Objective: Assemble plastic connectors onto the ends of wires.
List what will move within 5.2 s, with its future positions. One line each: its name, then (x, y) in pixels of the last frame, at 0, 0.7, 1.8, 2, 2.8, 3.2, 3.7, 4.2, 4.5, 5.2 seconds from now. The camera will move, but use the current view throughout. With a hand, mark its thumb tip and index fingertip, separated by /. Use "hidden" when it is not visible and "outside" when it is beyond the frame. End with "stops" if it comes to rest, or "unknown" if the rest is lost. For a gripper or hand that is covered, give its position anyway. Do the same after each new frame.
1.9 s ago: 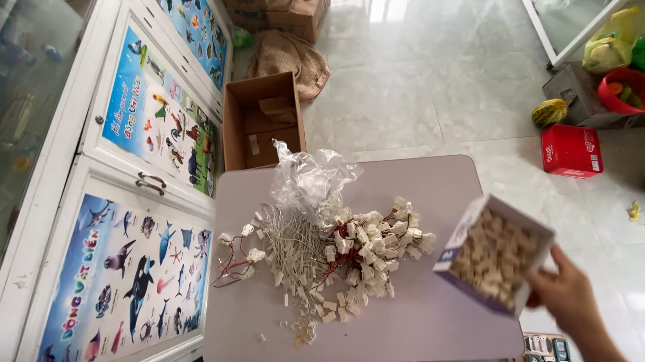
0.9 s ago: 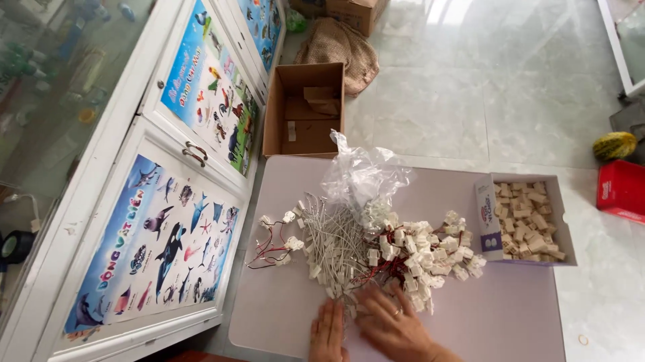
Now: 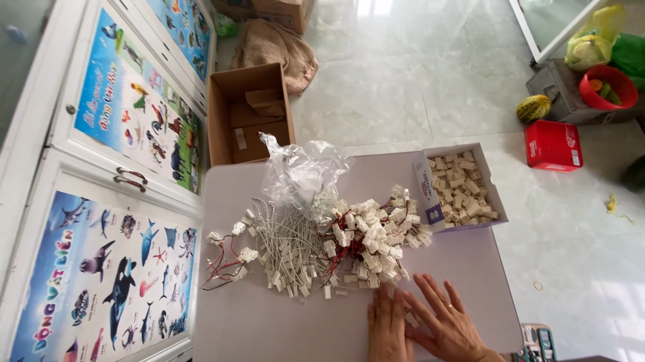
small purple box of connectors: (459, 189) (459, 189) (466, 187) (463, 187) (455, 190) (476, 186) stops
clear plastic bag: (303, 178) (303, 178) (303, 178) (303, 178) (331, 161) (437, 158) (526, 311) (500, 305) (504, 287) (473, 269)
crumpled white tissue: hidden hidden (271, 295) (277, 281) (301, 220) (379, 244) hidden hidden hidden hidden
small bunch of red wires with plugs: (228, 257) (247, 244) hidden hidden hidden hidden hidden hidden hidden hidden
bundle of white wires: (287, 248) (287, 248) (287, 248) (305, 226) (394, 227) stops
left hand: (410, 333)/(393, 292) (249, 269)/(242, 230) (293, 258)/(240, 231) (326, 264)/(269, 230) (325, 175)/(289, 159) (428, 174)/(414, 188) (445, 288)/(450, 262) (435, 255)/(435, 246) (511, 323)/(473, 250) (463, 303)/(455, 279)
right hand: (406, 333)/(406, 292) (401, 330)/(389, 310) (483, 215)/(504, 207) (479, 216)/(503, 209) (485, 220)/(495, 212) (503, 226)/(478, 214) (571, 313)/(537, 301) (536, 289)/(517, 292) (527, 274)/(506, 273) (531, 260)/(513, 256)

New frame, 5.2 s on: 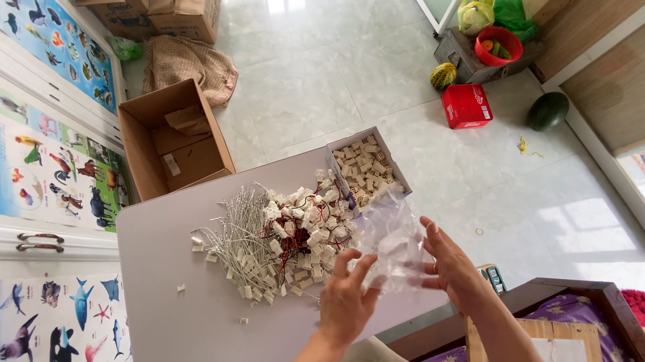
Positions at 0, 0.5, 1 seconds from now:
clear plastic bag: (390, 244) (341, 226) (313, 229)
crumpled white tissue: hidden (323, 299) (288, 298)
left hand: (384, 279)/(374, 259) (325, 254)/(329, 246) (282, 251)/(288, 241)
right hand: (429, 223)/(424, 221) (356, 298)/(384, 233) (386, 247)/(378, 227)

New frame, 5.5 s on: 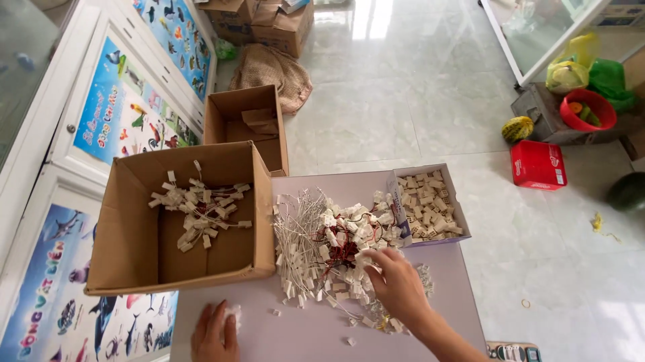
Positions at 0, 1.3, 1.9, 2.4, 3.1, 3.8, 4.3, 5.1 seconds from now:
red and black wire with plug: hidden (328, 287) (364, 287) (397, 302) (400, 307) (399, 322) (383, 297) (393, 313)
white plastic connector housing: hidden hidden hidden (407, 312) (406, 315) (403, 320) (402, 294) (406, 302)
left hand: (236, 319)/(223, 304) (328, 276)/(339, 275) (362, 290)/(371, 296) (388, 301)/(395, 322) (392, 313)/(400, 337) (387, 325)/(395, 351) (379, 306)/(384, 318) (387, 321)/(388, 338)
right hand: (360, 271)/(357, 260) (411, 253)/(405, 251) (424, 218)/(431, 210) (410, 291)/(400, 300) (420, 291)/(404, 294) (407, 299)/(397, 310) (421, 294)/(395, 278) (423, 294)/(411, 286)

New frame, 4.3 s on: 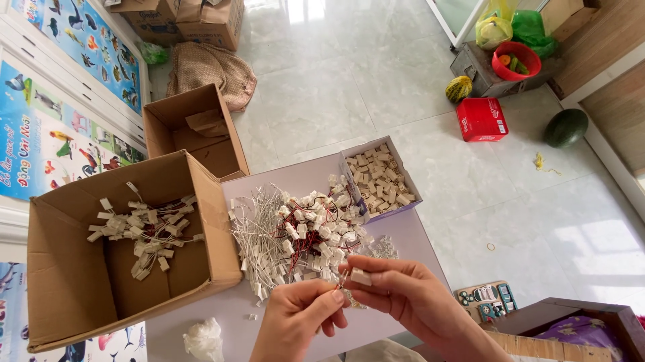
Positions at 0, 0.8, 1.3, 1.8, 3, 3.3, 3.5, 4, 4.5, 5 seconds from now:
red and black wire with plug: (342, 284) (354, 297) (355, 294) (347, 297) (401, 245) (387, 249) (382, 259) (320, 318) (337, 308) (335, 307)
white plastic connector housing: (360, 277) (364, 284) (364, 285) (352, 297) (429, 242) (414, 243) (408, 252) (344, 301) (345, 305) (343, 308)
left hand: (339, 294)/(347, 304) (350, 306)/(354, 322) (350, 303)/(355, 319) (346, 303)/(347, 320) unknown
right hand: (376, 272)/(351, 262) (378, 271)/(367, 267) (378, 274)/(369, 273) (362, 288)/(349, 293) (441, 234)/(429, 227) (427, 238)/(415, 231) (422, 244)/(408, 239) (350, 287)/(335, 283) (357, 296)/(346, 294) (354, 299)/(344, 297)

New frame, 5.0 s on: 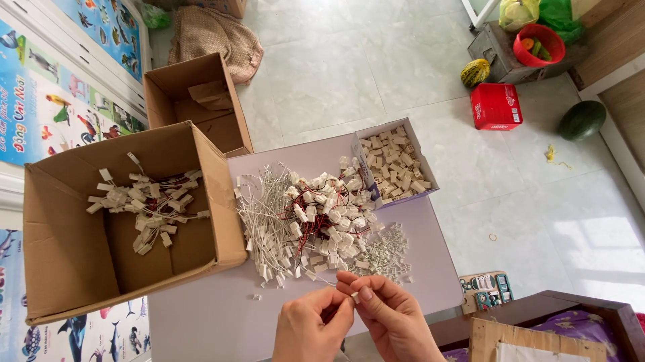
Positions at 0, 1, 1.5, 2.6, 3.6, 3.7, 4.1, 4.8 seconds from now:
red and black wire with plug: (348, 296) (344, 294) (350, 288) (352, 290) (373, 305) (372, 309) (365, 329) (387, 305)
white plastic connector housing: (356, 297) (348, 292) (360, 281) (357, 290) (354, 275) (363, 268) (342, 285) (384, 277)
white wire with plug: hidden hidden hidden hidden (337, 275) (340, 266) (320, 248) (372, 282)
left hand: (346, 301)/(344, 300) (353, 302)/(350, 283) (355, 292)/(351, 278) (352, 297)/(352, 276) (342, 283)/(335, 277) (325, 277)/(323, 277) (329, 265)/(336, 260) (367, 288)/(379, 295)
right hand: (367, 289)/(357, 286) (358, 286)/(351, 297) (371, 268)/(365, 271) (365, 276)/(362, 283) (360, 272)/(361, 284) (372, 270)/(366, 283) (350, 295)/(344, 300) (389, 262)/(375, 263)

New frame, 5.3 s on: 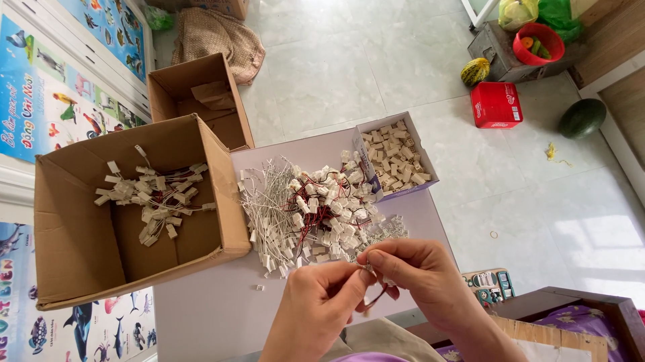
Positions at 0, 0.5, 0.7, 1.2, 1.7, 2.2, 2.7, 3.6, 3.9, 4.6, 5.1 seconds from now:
red and black wire with plug: (377, 298) (375, 285) (372, 282) (369, 283) (356, 284) (342, 285) (328, 286) (365, 251) (369, 252) (369, 257) (361, 271)
white plastic connector housing: (369, 267) (383, 271) (381, 268) (379, 273) (370, 275) (353, 274) (354, 272) (393, 252) (397, 251) (398, 255) (373, 271)
white wire with plug: (363, 268) (377, 286) (375, 282) (372, 283) (367, 284) (353, 280) (352, 281) (335, 276) (341, 269) (337, 271) (342, 286)
left hand: (364, 275)/(374, 287) (368, 292)/(361, 305) (369, 295)/(356, 309) (363, 294)/(356, 311) (359, 287)/(357, 308) (342, 281)/(341, 302) (344, 281)/(342, 290) (271, 270)/(297, 269) (283, 282)/(297, 286) (286, 293)/(288, 275) (345, 280)/(339, 274)
right hand: (379, 255)/(364, 261) (378, 247)/(372, 255) (375, 246)/(371, 255) (372, 249)/(368, 260) (364, 252)/(360, 256) (358, 271)/(342, 260) (366, 267)/(354, 262) (411, 244)/(394, 241) (416, 242)/(398, 238) (416, 244)/(398, 241) (385, 265)/(372, 259)

